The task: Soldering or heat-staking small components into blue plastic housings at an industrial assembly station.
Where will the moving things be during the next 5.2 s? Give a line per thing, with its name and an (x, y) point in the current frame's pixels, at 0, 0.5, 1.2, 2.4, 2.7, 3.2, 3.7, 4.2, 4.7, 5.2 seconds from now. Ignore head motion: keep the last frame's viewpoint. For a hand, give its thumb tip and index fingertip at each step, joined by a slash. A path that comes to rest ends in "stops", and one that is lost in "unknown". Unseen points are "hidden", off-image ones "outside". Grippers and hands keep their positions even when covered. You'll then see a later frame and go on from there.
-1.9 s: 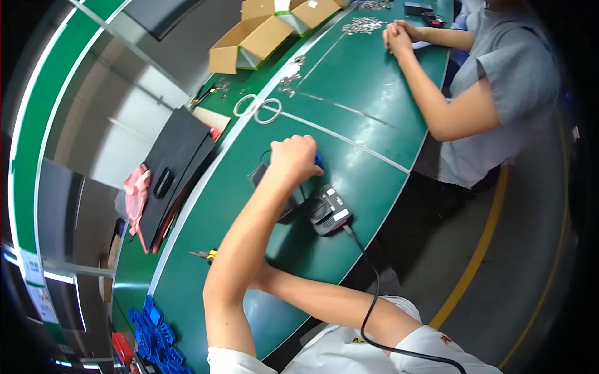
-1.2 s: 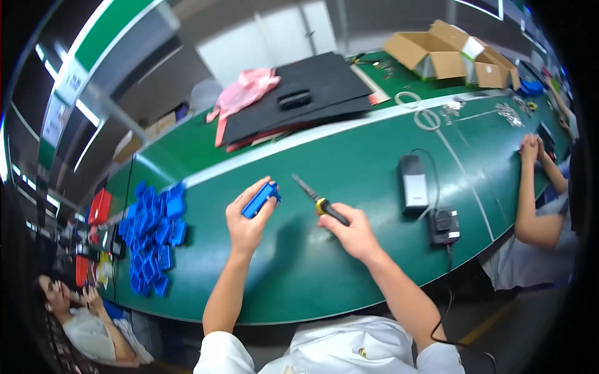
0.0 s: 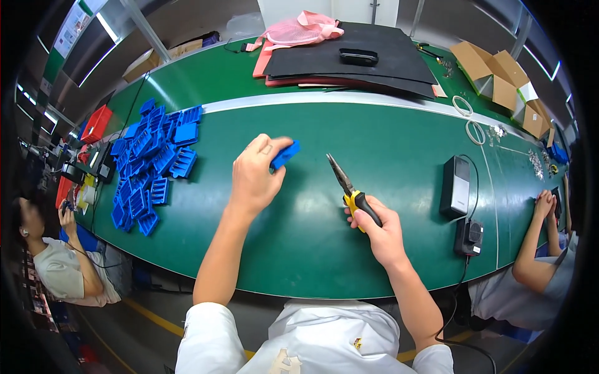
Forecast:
blue plastic housing: (285, 155) (278, 148) (297, 164) (300, 165) (300, 163) (302, 164) (304, 166) (302, 163) (305, 165) (296, 161)
yellow and black needle-nose pliers: (353, 198) (351, 188) (350, 199) (347, 206) (347, 204) (342, 208) (342, 209) (338, 214) (335, 215) (334, 219)
left hand: (278, 165)/(282, 149) (292, 153)/(284, 140) (311, 167)/(310, 148) (311, 168)/(310, 152) (312, 169)/(312, 150) (312, 170)/(313, 149) (313, 171)/(315, 151) (314, 167)/(312, 149) (317, 168)/(314, 150) (310, 164)/(307, 146)
right hand: (357, 212)/(349, 209) (355, 205)/(349, 203) (354, 215)/(347, 215) (349, 221)/(345, 230) (350, 217)/(345, 223) (346, 224)/(341, 229) (344, 225)/(343, 234) (343, 230)/(340, 235) (341, 233)/(339, 237) (342, 237)/(340, 239)

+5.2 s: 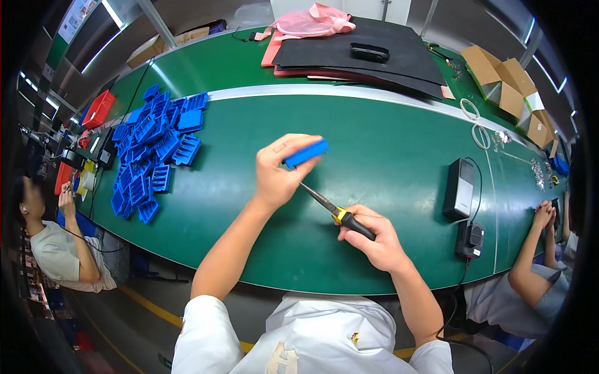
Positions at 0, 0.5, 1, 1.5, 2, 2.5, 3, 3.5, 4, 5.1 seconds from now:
blue plastic housing: (305, 154) (332, 220) (339, 308) (345, 304) (348, 307) (347, 310) (347, 308) (348, 319) (350, 325) (343, 310)
yellow and black needle-nose pliers: (340, 215) (390, 176) stops
left hand: (318, 159)/(317, 140) (326, 217)/(336, 189) (335, 315)/(338, 302) (338, 309)/(329, 289) (344, 307)/(342, 294) (337, 316)/(340, 298) (339, 309)/(341, 303) (340, 317)/(344, 312) (344, 315)/(348, 313) (345, 314)/(329, 293)
right hand: (348, 233)/(345, 235) (363, 230)/(363, 202) (342, 316)/(347, 302) (343, 312)/(348, 292) (346, 317)/(349, 293) (353, 312)/(346, 303) (350, 307)/(349, 297) (350, 320)/(349, 309) (356, 327)/(353, 319) (340, 319)/(346, 295)

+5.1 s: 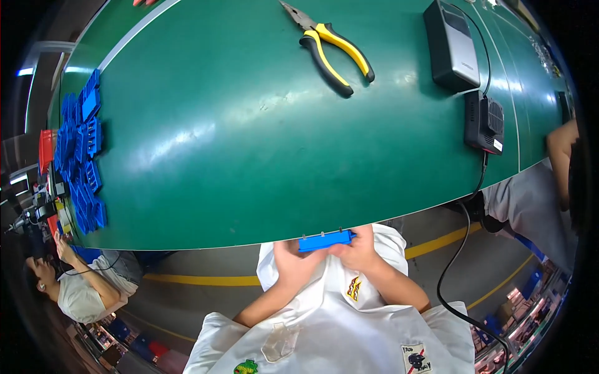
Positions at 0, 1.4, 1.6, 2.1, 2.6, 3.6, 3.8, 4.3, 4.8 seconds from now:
blue plastic housing: (326, 241) (329, 243) (329, 244) (328, 250) (328, 251) (335, 265) (340, 264) (218, 241) (69, 191)
left hand: (332, 244)/(305, 220) (312, 257)/(325, 225) (314, 256)/(325, 227) (302, 250)/(326, 232) (292, 248)/(327, 231) (303, 249)/(328, 272) (315, 248)/(334, 270) (212, 250)/(212, 234) (71, 190)/(66, 192)
right hand: (321, 259)/(323, 222) (330, 246)/(323, 230) (330, 245)/(324, 230) (333, 246)/(322, 238) (332, 244)/(320, 233) (337, 255)/(331, 249) (347, 252)/(339, 249) (316, 278)/(297, 264) outside

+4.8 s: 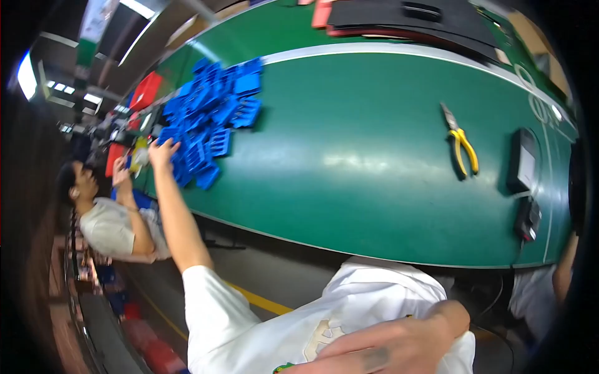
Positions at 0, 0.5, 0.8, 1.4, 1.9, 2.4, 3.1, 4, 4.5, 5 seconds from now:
yellow and black needle-nose pliers: (459, 140) (459, 140) (442, 125) (442, 114) (435, 101) (428, 104) (429, 104) (431, 100) stops
left hand: (173, 138)/(164, 136) (184, 106)/(178, 100) (341, 112)/(350, 103) (429, 158)/(436, 145) (410, 128)/(414, 120) (416, 140)/(420, 127) (413, 137)/(419, 126) (408, 128)/(415, 117) (409, 132)/(416, 120) (411, 135)/(420, 122)
right hand: outside (452, 171)/(464, 155) (439, 130)/(449, 125) (442, 134)/(448, 112) (448, 129)/(457, 106) (427, 137)/(432, 128) (425, 135)/(431, 135) (432, 130)/(433, 127) stops

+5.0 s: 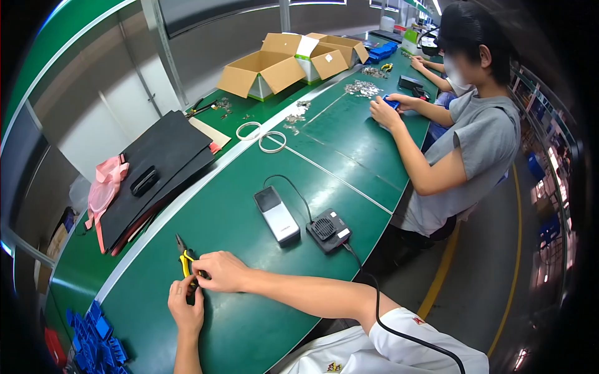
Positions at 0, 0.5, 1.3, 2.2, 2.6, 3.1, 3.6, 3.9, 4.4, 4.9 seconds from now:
left hand: (199, 291)/(195, 279) (198, 289)/(194, 281) (177, 288)/(177, 280) (189, 288)/(187, 282) (184, 286)/(183, 279) (195, 292)/(186, 278) (196, 292)/(187, 280) (197, 291)/(190, 280) (196, 291)/(186, 293) (193, 289)/(187, 298)
right hand: (201, 276)/(205, 273) (202, 283)/(206, 276) (203, 271)/(203, 268) (201, 274)/(204, 269) (204, 258)/(207, 253) (203, 274)/(206, 265) (205, 279)/(207, 269) (204, 285)/(198, 276) (202, 289)/(203, 281) (203, 290)/(201, 280)

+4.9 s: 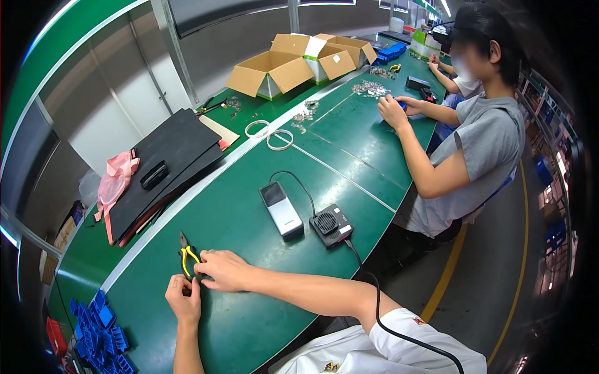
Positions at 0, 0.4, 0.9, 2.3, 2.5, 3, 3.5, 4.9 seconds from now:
yellow and black needle-nose pliers: (188, 252) (191, 257) (197, 255) (201, 243) (197, 245) (188, 253) (190, 253) (190, 261)
left hand: (196, 281)/(189, 290) (196, 284)/(191, 284) (205, 283)/(200, 275) (213, 284)/(212, 268) (214, 286)/(213, 269) (215, 285)/(205, 274) (208, 285)/(190, 268) (212, 289)/(193, 269)
right hand: (205, 282)/(204, 273) (206, 288)/(204, 278) (213, 275)/(208, 269) (212, 239)/(207, 233) (215, 238)/(208, 234) (210, 244)/(201, 242) (207, 252)/(204, 245) (197, 275)/(203, 262)

